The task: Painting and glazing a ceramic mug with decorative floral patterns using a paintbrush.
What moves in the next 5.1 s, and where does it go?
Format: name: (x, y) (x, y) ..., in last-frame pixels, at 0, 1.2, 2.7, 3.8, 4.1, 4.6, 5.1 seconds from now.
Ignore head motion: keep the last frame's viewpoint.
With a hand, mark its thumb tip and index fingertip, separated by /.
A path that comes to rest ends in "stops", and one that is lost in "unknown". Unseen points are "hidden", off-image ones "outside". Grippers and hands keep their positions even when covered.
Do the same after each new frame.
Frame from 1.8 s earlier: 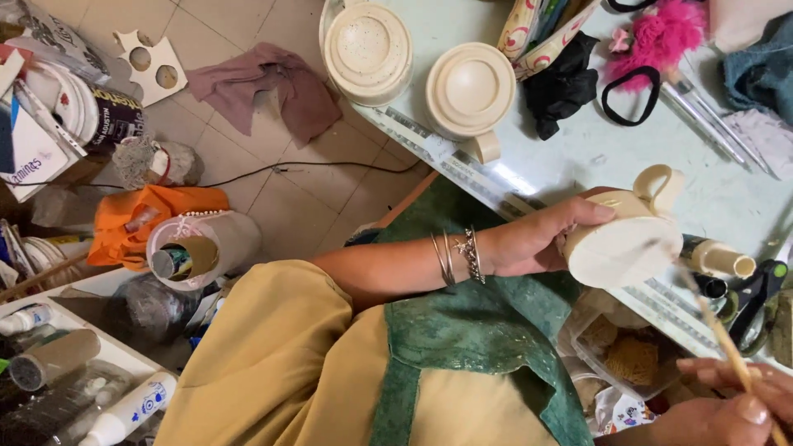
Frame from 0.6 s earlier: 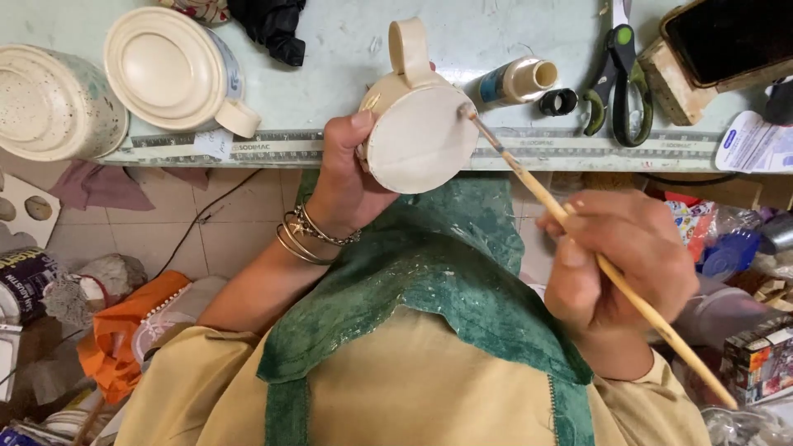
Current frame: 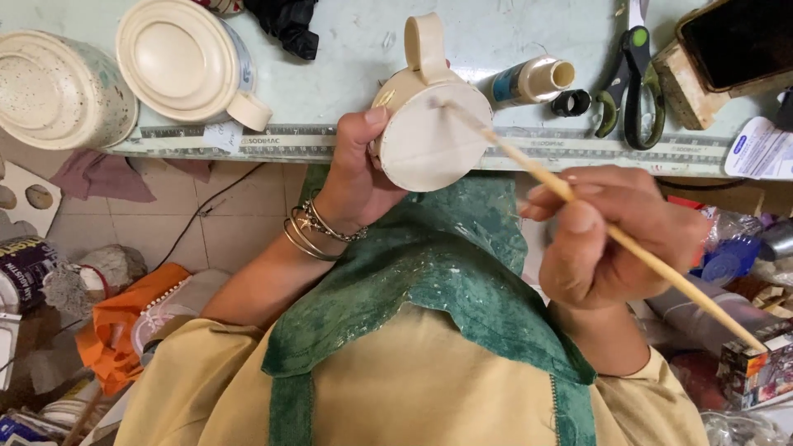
long wooden paintbrush: (603, 225) (587, 295) (551, 262) (596, 286) (608, 271) (622, 237) (535, 266)
right hand: (579, 210)/(567, 199) (564, 262)/(549, 268) (530, 244)/(519, 249) (562, 260)/(552, 261) (585, 247)/(570, 253) (609, 219)/(589, 212) (520, 264)/(513, 257)

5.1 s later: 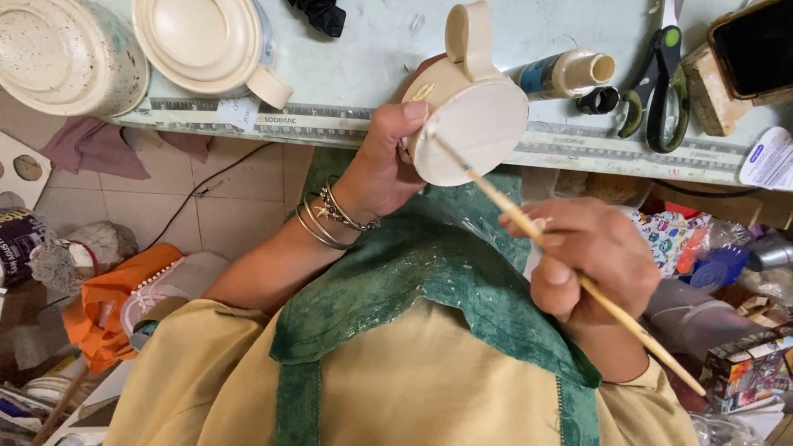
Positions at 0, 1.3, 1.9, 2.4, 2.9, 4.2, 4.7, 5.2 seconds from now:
cream mug with pink roses: (465, 118) (458, 112) (419, 132) (398, 59) (382, 146) (375, 128) stops
long wooden paintbrush: (567, 264) (697, 209) (526, 114) (457, 45) (463, 85) (562, 326) (564, 319) (586, 323)
left hand: (420, 108)/(476, 93) (424, 120)/(451, 52) (388, 166)/(400, 57) (287, 102)/(104, 68) (391, 254)/(291, 71) (415, 186)/(320, 111) (417, 188)/(321, 112) (428, 189)/(316, 104)
right hand: (556, 261)/(542, 255) (718, 252)/(732, 234) (404, 201)/(509, 79) (362, 101)/outside (400, 219)/(461, 33) (519, 305)/(525, 288) (524, 304)/(535, 288) (531, 291)/(535, 278)

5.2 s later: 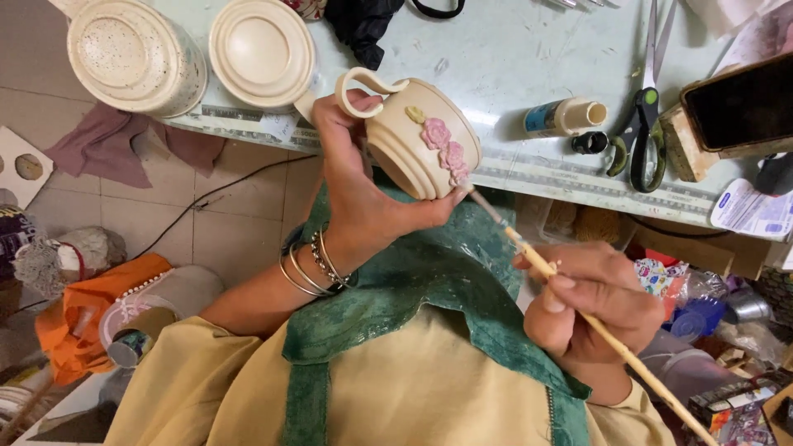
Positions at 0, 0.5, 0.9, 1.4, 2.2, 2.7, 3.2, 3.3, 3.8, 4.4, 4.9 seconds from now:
cream mug with pink roses: (423, 139) (430, 142) (439, 139) (439, 141) (438, 137) (453, 144) (453, 146) (452, 145) (451, 146) (454, 150) (455, 153)
long wooden paintbrush: (587, 315) (626, 310) (751, 207) (688, 96) (742, 165) (761, 167) (658, 305) (654, 311) (613, 338) (644, 336) (671, 312)
left hand: (457, 192)/(374, 112) (465, 197)/(381, 113) (466, 192)/(390, 108) (468, 195)/(394, 113) (465, 191)/(393, 109) (476, 198)/(410, 117) (476, 203)/(410, 116) (479, 202)/(409, 116) (479, 202)/(403, 116) (485, 203)/(403, 120) (480, 208)/(407, 123)
right hand: (539, 287)/(542, 276) (582, 271)/(586, 270) (757, 196)/(736, 189) (628, 91)/(631, 97) (767, 154)/(742, 162) (783, 168)/(764, 171) (640, 291)/(625, 277) (610, 287)/(599, 278) (585, 298)/(583, 304) (605, 304)/(598, 299) (655, 296)/(619, 292)

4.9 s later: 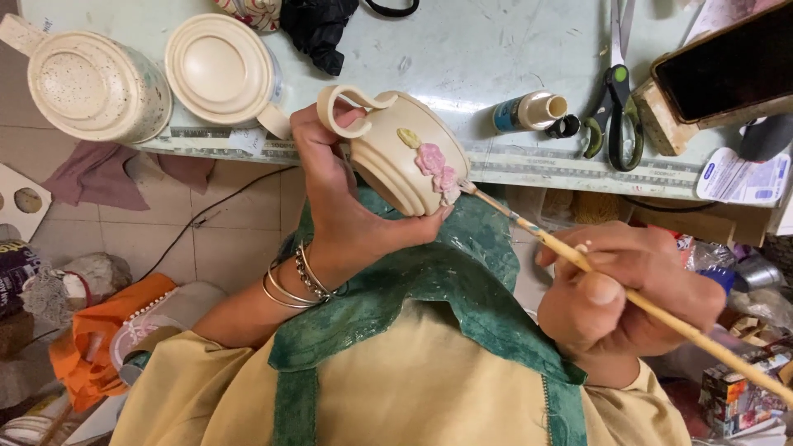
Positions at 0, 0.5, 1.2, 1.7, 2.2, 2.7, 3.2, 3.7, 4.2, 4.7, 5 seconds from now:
cream mug with pink roses: (409, 152) (424, 160) (425, 162) (423, 159) (418, 158) (417, 159) (419, 163) (419, 163) (424, 164) (432, 167) (435, 168)
long wooden paintbrush: (629, 295) (619, 321) (616, 324) (604, 324) (590, 332) (601, 324) (618, 323) (582, 335) (596, 339) (642, 331) (643, 325)
left hand: (443, 205)/(355, 128) (437, 219)/(398, 139) (438, 223)/(395, 141) (446, 220)/(381, 128) (446, 213)/(366, 129) (444, 204)/(369, 135) (449, 209)/(370, 137) (445, 208)/(370, 142) (455, 214)/(374, 134) (462, 218)/(386, 128) (460, 220)/(390, 127)
right hand: (607, 281)/(584, 278) (586, 294)/(583, 280) (596, 317)/(623, 307) (580, 312)/(607, 312) (568, 328)/(582, 315) (561, 288)/(623, 325) (590, 311)/(577, 306) (563, 320)/(593, 322) (571, 329)/(593, 319) (623, 310)/(597, 302) (622, 308)/(594, 301)

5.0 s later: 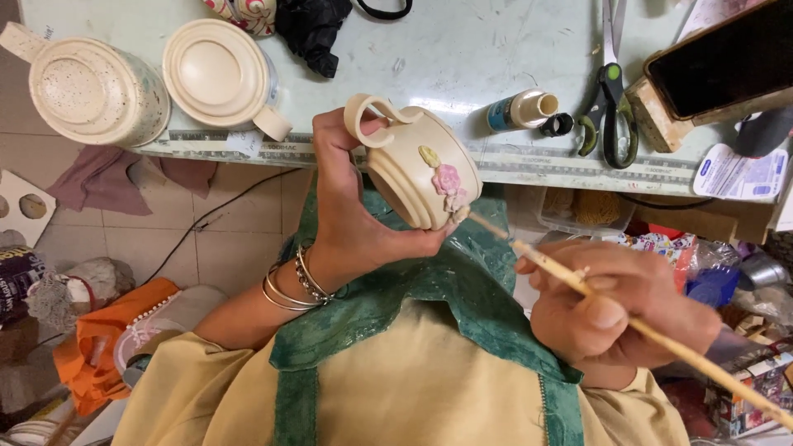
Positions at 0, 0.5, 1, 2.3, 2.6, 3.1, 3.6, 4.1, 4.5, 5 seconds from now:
cream mug with pink roses: (424, 167) (429, 173) (431, 172) (428, 166) (427, 166) (427, 164) (444, 178) stops
long wooden paintbrush: (628, 318) (624, 328) (638, 312) (596, 332) (563, 342) (570, 339) (589, 338) (578, 346) (638, 267) (640, 283)
left hand: (450, 219)/(379, 128) (446, 230)/(389, 133) (446, 229)/(389, 129) (456, 196)/(386, 159) (463, 191)/(390, 161) (446, 202)/(386, 149) (462, 233)/(401, 147) (462, 237)/(400, 151) (459, 239)/(403, 153) (453, 238)/(406, 161)
right hand: (605, 301)/(582, 297) (590, 305)/(581, 306) (618, 291)/(588, 291) (565, 304)/(573, 310) (540, 311)/(562, 321) (554, 310)/(573, 319) (576, 320)/(601, 330) (568, 327)/(589, 332) (624, 256)/(624, 258) (605, 263)/(602, 265)

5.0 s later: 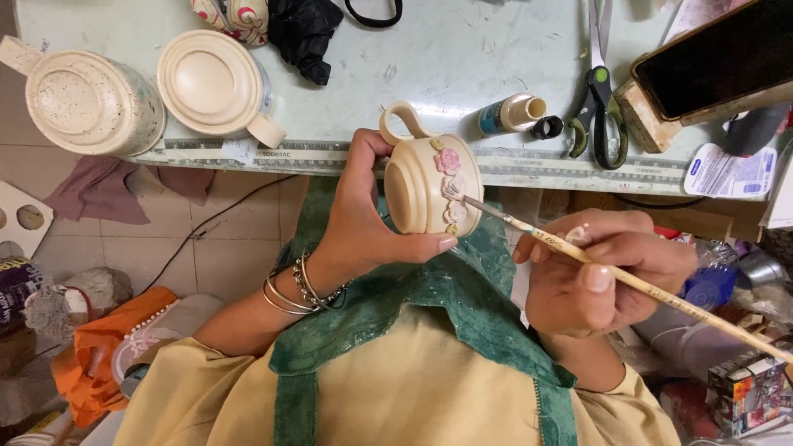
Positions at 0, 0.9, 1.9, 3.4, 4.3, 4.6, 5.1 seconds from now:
cream mug with pink roses: (434, 185) (433, 185) (432, 175) (425, 174) (422, 169) (428, 171) (428, 172)
long wooden paintbrush: (626, 279) (638, 280) (637, 334) (677, 203) (680, 212) (638, 273) (644, 264)
left hand: (443, 238)/(396, 164) (440, 243)/(405, 142) (448, 218)/(400, 147) (443, 218)/(388, 140) (439, 216)/(386, 134) (441, 218)/(391, 138) (443, 217)/(394, 141)
right hand: (591, 260)/(589, 262) (606, 323)/(597, 277) (611, 307)/(579, 312) (630, 152)/(628, 162) (682, 201)/(678, 200) (608, 260)/(593, 258) (632, 253)/(608, 259)

